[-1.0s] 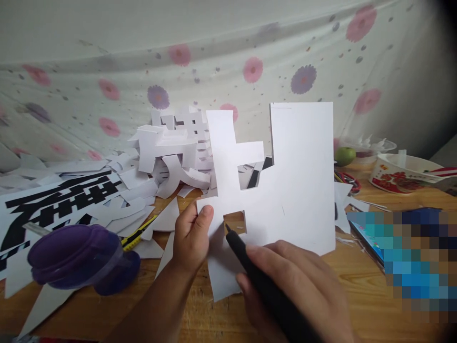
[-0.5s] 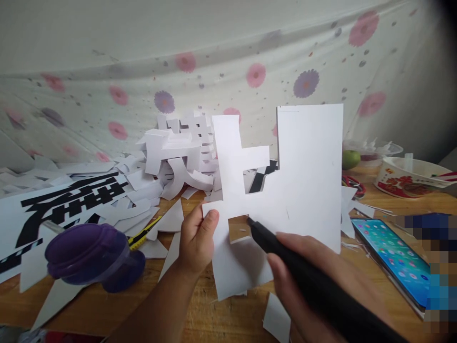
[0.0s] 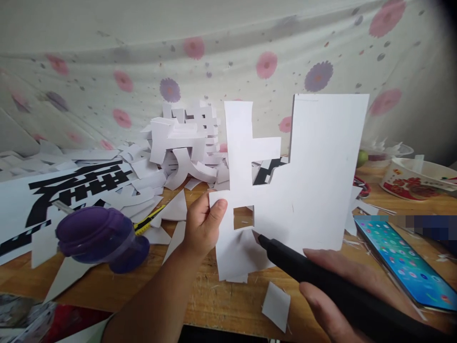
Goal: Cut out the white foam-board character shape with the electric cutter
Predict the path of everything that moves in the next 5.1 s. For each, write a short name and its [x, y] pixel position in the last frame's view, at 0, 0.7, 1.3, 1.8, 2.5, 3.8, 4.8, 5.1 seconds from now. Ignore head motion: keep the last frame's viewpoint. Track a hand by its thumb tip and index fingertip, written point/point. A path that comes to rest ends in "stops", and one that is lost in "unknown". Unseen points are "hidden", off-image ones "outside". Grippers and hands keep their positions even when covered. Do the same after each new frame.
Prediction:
partly cut white foam board: [289, 192] [273, 198] [275, 196] [274, 192] [275, 194] [279, 205] stops
black handheld cutter: [350, 295] [306, 271] [315, 262] [318, 292] [356, 311] [305, 326] [302, 328] [301, 331]
left hand: [224, 199]/[229, 204] [231, 193]/[225, 193] [228, 195]/[225, 190] [233, 196]/[228, 194] [235, 195]/[230, 208] [248, 204]/[246, 213] [246, 204]/[245, 217] [246, 205]/[244, 216]
right hand: [305, 282]/[314, 259] [289, 262]/[296, 247] [293, 249]/[308, 228] [292, 258]/[303, 248] [304, 268]/[324, 254] [275, 279]/[271, 262] [272, 282]/[265, 263] [275, 288]/[263, 268]

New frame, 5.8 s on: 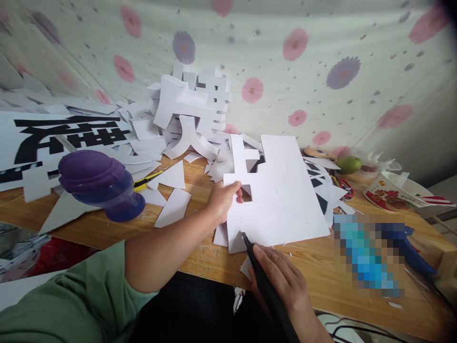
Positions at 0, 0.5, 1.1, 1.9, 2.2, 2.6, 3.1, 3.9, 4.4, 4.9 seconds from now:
partly cut white foam board: [274, 193] [275, 193] [261, 184] [285, 189] [287, 187] [288, 188] [290, 187] [293, 189] [292, 188] [288, 186]
black handheld cutter: [268, 290] [267, 294] [284, 306] [304, 269] [299, 266] [298, 264] [300, 265] [310, 270] [320, 273] [327, 262]
left hand: [243, 182]/[239, 194] [244, 183]/[240, 192] [236, 174]/[233, 179] [248, 182]/[242, 191] [249, 182]/[242, 190] [248, 183]/[244, 191] [249, 183]/[243, 194] [250, 184]/[243, 198] [250, 184]/[244, 195] [248, 182]/[243, 194]
right hand: [259, 266]/[255, 249] [262, 279]/[256, 261] [272, 293]/[269, 274] [259, 244]/[266, 239] [252, 241]/[258, 236] [252, 239]/[259, 234] [254, 238]/[259, 236] [262, 238]/[268, 237] [271, 239]/[276, 238] [291, 237]/[289, 234]

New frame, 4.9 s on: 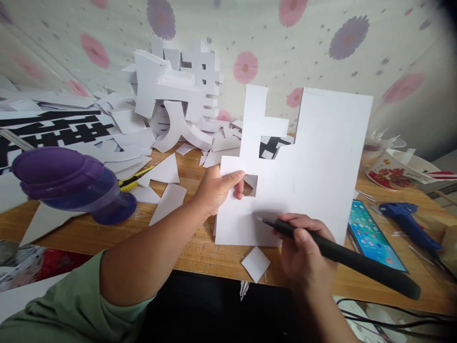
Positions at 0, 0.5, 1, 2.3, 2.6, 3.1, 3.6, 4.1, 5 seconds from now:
partly cut white foam board: [291, 172] [279, 177] [279, 177] [277, 177] [277, 178] [276, 179] [276, 176] [273, 168] [277, 168]
black handheld cutter: [339, 253] [354, 276] [318, 280] [304, 279] [303, 280] [299, 286] [304, 295] [323, 303] [300, 293]
left hand: [246, 172]/[241, 185] [244, 171]/[239, 184] [243, 172]/[239, 186] [242, 172]/[238, 184] [242, 173]/[240, 183] [241, 173]/[239, 182] [241, 170]/[238, 180] [231, 160]/[230, 165] [235, 162]/[234, 167]
right hand: [297, 228]/[295, 225] [282, 234]/[291, 227] [271, 229]/[272, 222] [264, 231]/[267, 224] [266, 232]/[268, 226] [266, 241]/[269, 235] [270, 255]/[271, 247] [294, 283]/[296, 276] unknown

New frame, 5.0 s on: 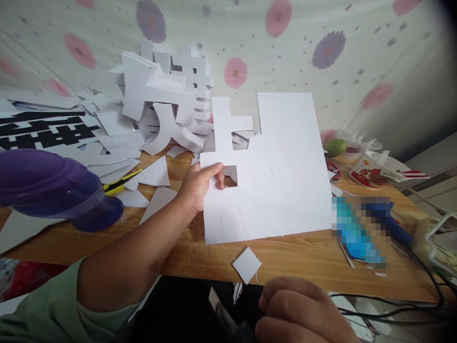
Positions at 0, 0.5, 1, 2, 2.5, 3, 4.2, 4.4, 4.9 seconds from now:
black handheld cutter: [287, 291] [274, 286] [276, 273] [276, 269] [279, 263] hidden [385, 328] [320, 298] [282, 264]
left hand: [225, 165]/[224, 170] [230, 170]/[227, 181] [235, 175]/[229, 189] [235, 175]/[230, 190] [236, 175]/[230, 192] [234, 172]/[229, 184] [233, 171]/[227, 181] [233, 171]/[229, 183] [233, 172]/[229, 189]

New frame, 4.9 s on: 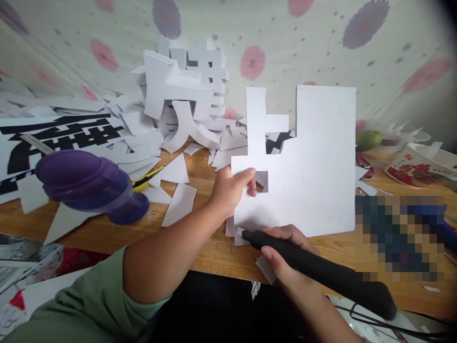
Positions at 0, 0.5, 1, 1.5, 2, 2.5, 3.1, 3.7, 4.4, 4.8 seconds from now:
black handheld cutter: [316, 268] [310, 263] [312, 265] [319, 263] [329, 266] [337, 271] [334, 268] [315, 268] [320, 268] [328, 266]
right hand: [259, 245]/[265, 238] [254, 239]/[261, 233] [256, 237]/[262, 233] [262, 236]/[267, 234] [269, 236]/[273, 233] [271, 238]/[276, 233] [274, 240]/[278, 235] [256, 243]/[262, 235] [260, 241]/[264, 234] [266, 241]/[270, 234]

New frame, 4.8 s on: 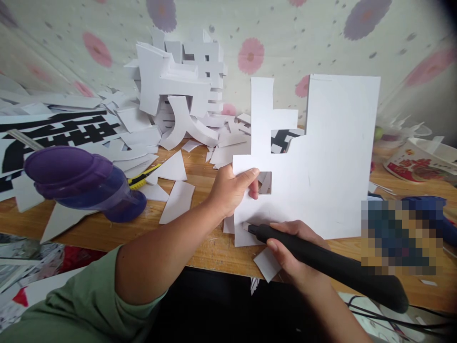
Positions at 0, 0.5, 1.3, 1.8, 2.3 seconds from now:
partly cut white foam board: [301, 165] [302, 164] [294, 162] [286, 152] [287, 156]
black handheld cutter: [326, 262] [333, 262] [348, 257] [324, 271] [322, 276]
left hand: [260, 168]/[256, 187] [260, 168]/[256, 186] [256, 166]/[255, 177] [243, 156]/[243, 164] [246, 158]/[242, 165]
right hand: [264, 237]/[269, 231] [270, 235]/[274, 229] [289, 240]/[289, 234] [286, 273]/[281, 254] [279, 281]/[273, 253]

